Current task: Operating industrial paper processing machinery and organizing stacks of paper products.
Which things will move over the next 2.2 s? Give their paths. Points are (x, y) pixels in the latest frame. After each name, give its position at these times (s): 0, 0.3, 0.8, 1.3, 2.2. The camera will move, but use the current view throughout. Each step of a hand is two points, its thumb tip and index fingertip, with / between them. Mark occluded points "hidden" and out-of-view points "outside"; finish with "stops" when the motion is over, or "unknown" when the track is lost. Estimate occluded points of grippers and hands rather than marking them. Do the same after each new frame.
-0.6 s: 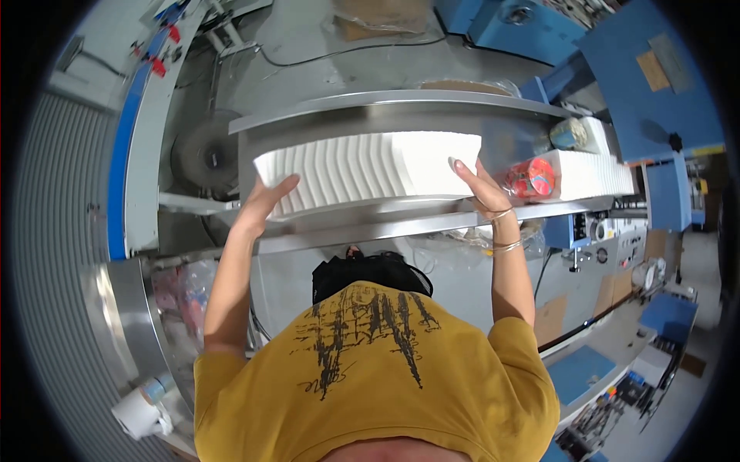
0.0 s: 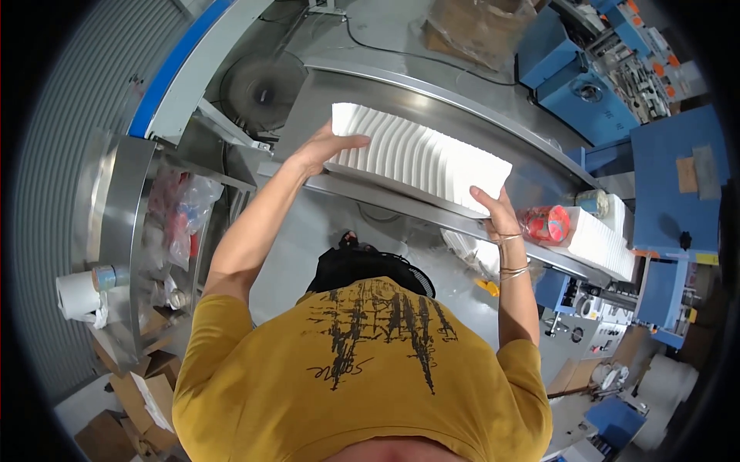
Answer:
stack of white folded paper tissues: (419, 158) (406, 130) (151, 178) (116, 212) (105, 206)
left hand: (371, 142)/(362, 116) (337, 126)/(319, 105) (127, 220)/(127, 211) (102, 240)/(109, 250) (107, 184)/(93, 193)
right hand: (471, 189)/(482, 171) (472, 164)/(481, 141) (180, 140)/(185, 119) (117, 176)/(119, 170) (113, 150)/(123, 161)

